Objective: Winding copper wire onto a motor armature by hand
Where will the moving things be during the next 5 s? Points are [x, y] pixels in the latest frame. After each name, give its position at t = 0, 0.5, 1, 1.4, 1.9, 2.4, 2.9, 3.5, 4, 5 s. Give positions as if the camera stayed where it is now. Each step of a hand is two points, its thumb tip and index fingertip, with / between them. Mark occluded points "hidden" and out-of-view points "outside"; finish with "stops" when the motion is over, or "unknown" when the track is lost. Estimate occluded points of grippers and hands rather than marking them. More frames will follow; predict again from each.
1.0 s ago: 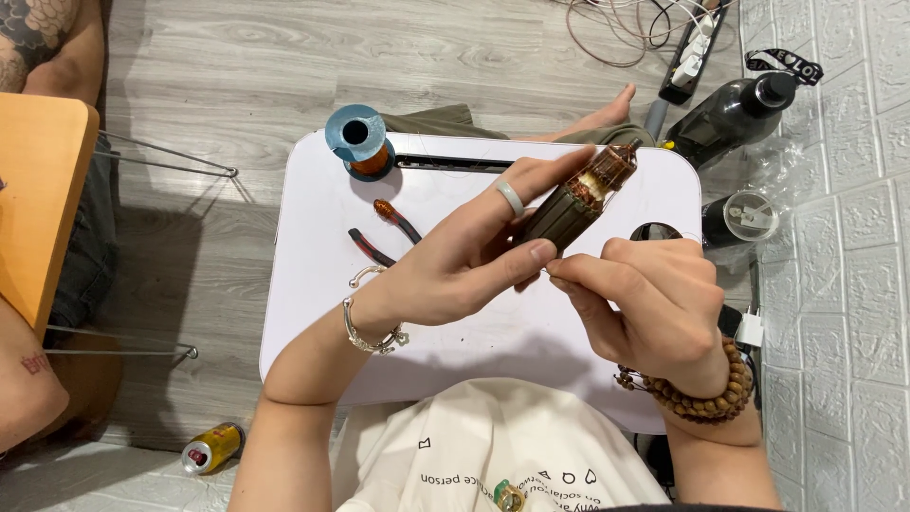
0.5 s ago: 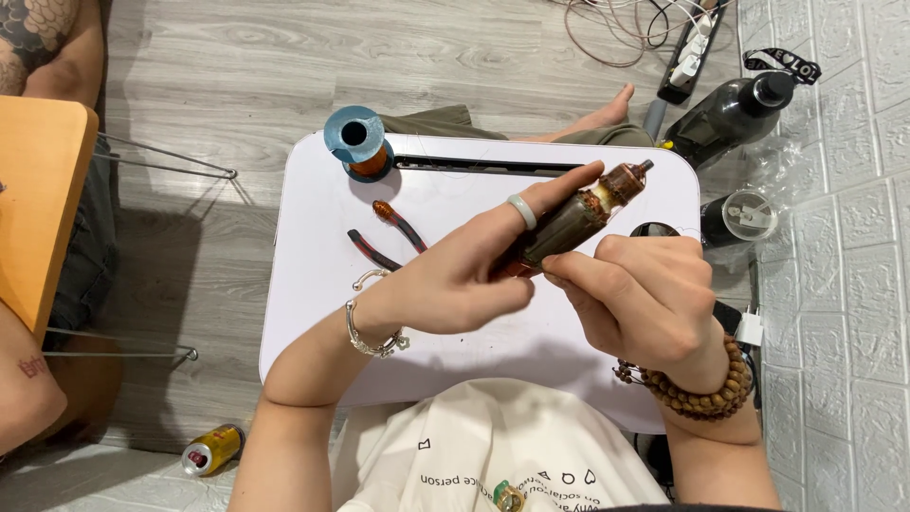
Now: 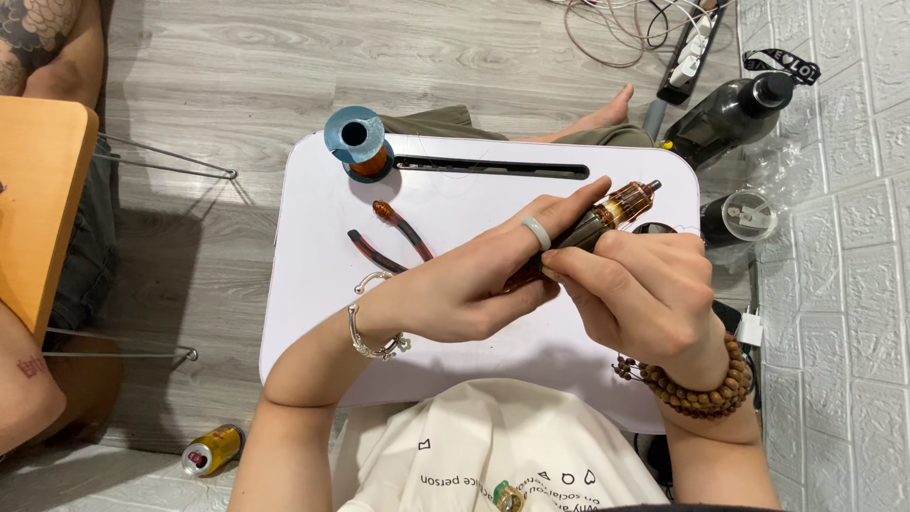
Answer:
motor armature: [589, 229] [586, 224] [586, 231] [579, 230] [576, 248] [570, 252] [579, 265] [566, 263] [565, 263] [565, 271]
thin copper wire strand: [542, 270] [575, 242] [587, 236] [587, 239] [602, 241] [595, 252] [621, 255] [611, 269] [617, 268] [622, 271]
left hand: [546, 283]/[604, 181] [556, 282]/[603, 175] [557, 288]/[607, 183] [539, 286]/[601, 184] [524, 298]/[596, 201] [551, 271]/[596, 187] [551, 289]/[605, 209] [556, 292]/[600, 223] [559, 288]/[601, 224] [575, 297]/[607, 239]
right hand: [554, 254]/[556, 257] [590, 224]/[591, 233] [600, 227]/[605, 233] [600, 231]/[605, 235] [605, 236]/[622, 240] [607, 246]/[613, 248] [641, 244]/[645, 247] [636, 253]/[656, 268] [644, 251]/[662, 270] [650, 251]/[672, 267]

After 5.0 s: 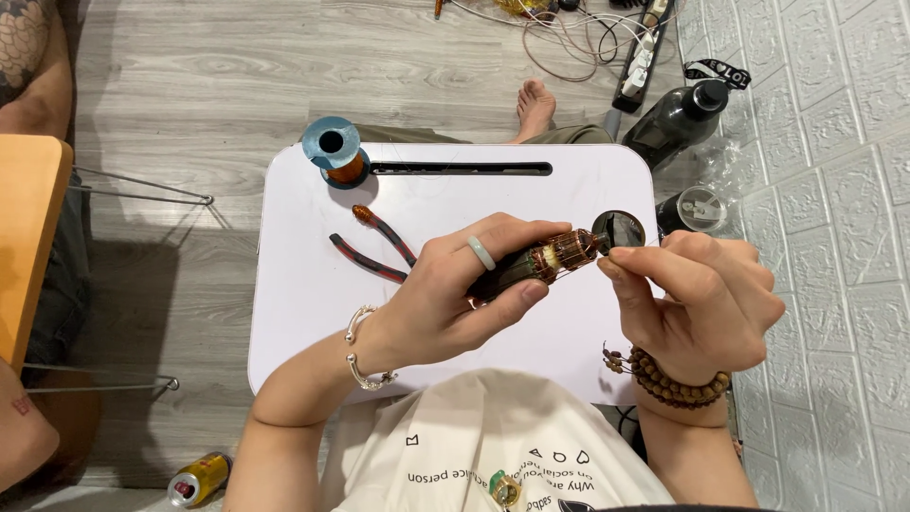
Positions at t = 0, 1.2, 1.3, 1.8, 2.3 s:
motor armature: [530, 266] [523, 222] [523, 214] [516, 196] [512, 180]
thin copper wire strand: [583, 265] [569, 272] [564, 272] [513, 295] [501, 322]
left hand: [541, 289]/[565, 233] [518, 248]/[549, 185] [516, 237]/[545, 179] [511, 211]/[537, 156] [505, 192]/[529, 145]
right hand: [606, 244]/[625, 257] [616, 275]/[633, 295] [599, 285]/[621, 304] [516, 330]/[523, 335] [529, 377]/[514, 363]

